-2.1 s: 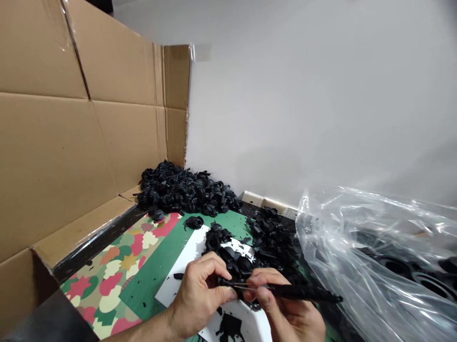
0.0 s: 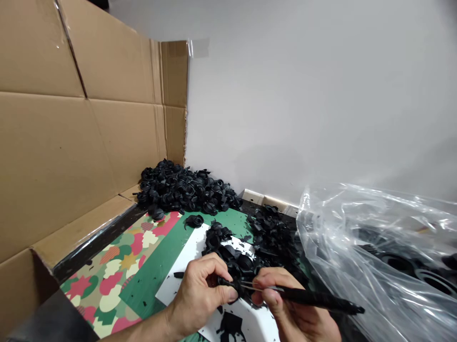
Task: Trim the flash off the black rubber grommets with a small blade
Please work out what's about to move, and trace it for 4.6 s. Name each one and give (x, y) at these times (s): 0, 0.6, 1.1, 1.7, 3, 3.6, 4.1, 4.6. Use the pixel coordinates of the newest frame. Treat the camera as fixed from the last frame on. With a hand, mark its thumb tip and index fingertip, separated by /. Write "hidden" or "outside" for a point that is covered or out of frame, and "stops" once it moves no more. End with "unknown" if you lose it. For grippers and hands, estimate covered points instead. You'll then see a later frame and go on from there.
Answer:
black-handled trimming blade: (303, 297) (288, 299) (315, 280) (271, 280) (229, 298) (279, 269) (279, 271) (268, 284)
left hand: (236, 292)/(232, 286) (240, 294)/(233, 288) (238, 294)/(234, 283) (236, 292)/(233, 282) (222, 286)/(232, 294) (236, 289)/(233, 281) stops
right hand: (269, 291)/(261, 286) (256, 294)/(250, 296) (286, 273)/(275, 278) (256, 275)/(250, 284) (246, 297)/(234, 300) (261, 266)/(263, 280) (256, 269)/(255, 276) (247, 278)/(244, 288)

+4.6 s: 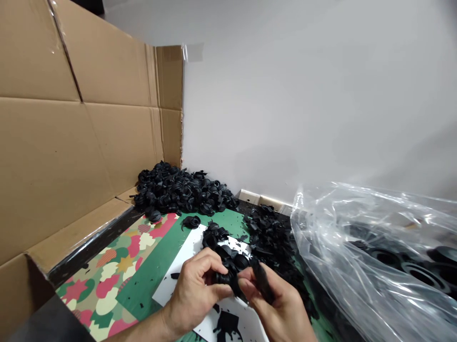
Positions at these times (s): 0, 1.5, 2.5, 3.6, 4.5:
black-handled trimming blade: (262, 282) (272, 268) (255, 269) (250, 272) (256, 271)
left hand: (234, 287)/(228, 278) (236, 288)/(225, 271) (231, 284)/(226, 268) (227, 263)/(219, 269) (228, 280)/(224, 265)
right hand: (242, 277)/(239, 287) (245, 267)/(246, 277) (236, 270)/(238, 288) (227, 275)/(226, 270) (235, 269)/(237, 282)

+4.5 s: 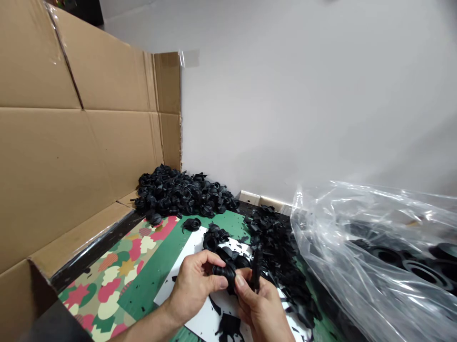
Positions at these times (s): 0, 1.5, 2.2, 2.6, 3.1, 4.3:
black-handled trimming blade: (256, 273) (293, 276) (272, 277) (270, 282) (287, 267) (257, 272)
left hand: (229, 282)/(225, 267) (226, 277)/(226, 275) (226, 281)/(226, 275) (226, 281)/(226, 276) (229, 271)/(224, 265) (230, 284)/(230, 261)
right hand: (235, 271)/(238, 284) (275, 258)/(259, 271) (243, 269)/(243, 271) (239, 273)/(238, 275) (265, 262)/(259, 267) (240, 268)/(244, 289)

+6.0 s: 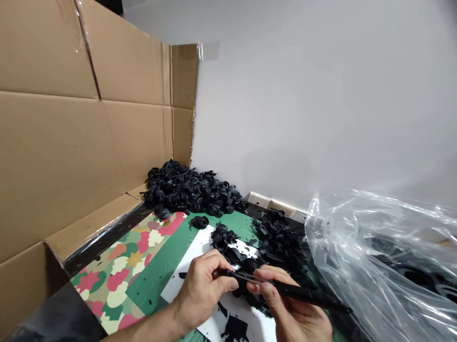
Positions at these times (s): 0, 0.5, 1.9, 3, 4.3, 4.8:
ragged black rubber sheet of grommets: (250, 270) (250, 270) (250, 270) (250, 270) (250, 270) (260, 306)
left hand: (235, 279)/(236, 277) (236, 282)/(236, 283) (238, 282)/(237, 285) (238, 285)/(235, 284) (293, 275)/(294, 270) (273, 275)/(275, 287)

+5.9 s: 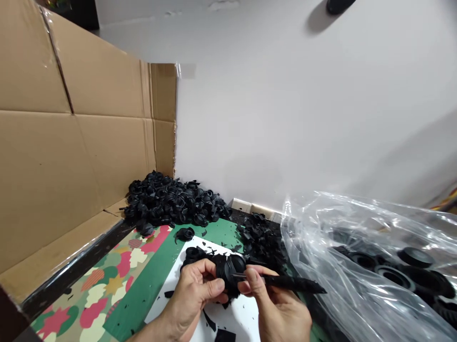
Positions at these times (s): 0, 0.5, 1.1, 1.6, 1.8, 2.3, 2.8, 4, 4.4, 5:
black-handled trimming blade: (282, 281) (300, 289) (247, 278) (248, 278) (292, 272) (247, 290) hidden (246, 291) (264, 281) (244, 287)
black rubber grommet: (224, 271) (222, 280) (224, 283) (226, 288) (227, 292) (227, 297) (229, 301) (224, 278) (222, 277) (225, 281)
ragged black rubber sheet of grommets: (233, 280) (239, 292) (230, 323) (226, 325) (235, 321) (231, 337) outside (240, 332) (244, 308) (232, 300)
left hand: (231, 279)/(223, 279) (224, 278)/(208, 288) (230, 290)/(217, 277) (233, 307)/(221, 287) (231, 307)/(222, 285) (229, 309)/(226, 292) (233, 308)/(227, 292) (235, 296)/(238, 272) (231, 292)/(229, 266) (234, 272)/(228, 277)
right hand: (250, 266)/(249, 272) (274, 272)/(273, 273) (240, 281)/(234, 283) (245, 269)/(246, 287) (277, 265)/(274, 272) (236, 283)/(239, 302) unknown

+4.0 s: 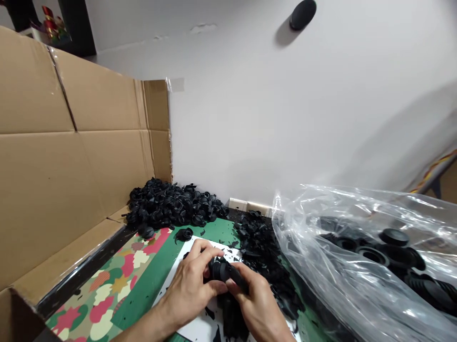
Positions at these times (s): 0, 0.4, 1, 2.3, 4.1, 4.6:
black-handled trimming blade: (239, 279) (255, 270) (237, 276) (251, 271) hidden (258, 274)
black rubber grommet: (218, 269) (216, 269) (220, 272) (204, 285) (213, 267) (218, 271)
ragged black rubber sheet of grommets: (231, 312) (236, 293) (226, 287) (232, 288) (233, 264) (233, 264)
left hand: (227, 283)/(230, 262) (225, 281)/(223, 259) (225, 262)/(223, 269) (204, 268)/(204, 271) (209, 256)/(214, 261) (215, 260)/(218, 266)
right hand: (228, 281)/(219, 277) (235, 265)/(228, 263) (227, 269)/(229, 284) (242, 263)/(242, 270) unknown

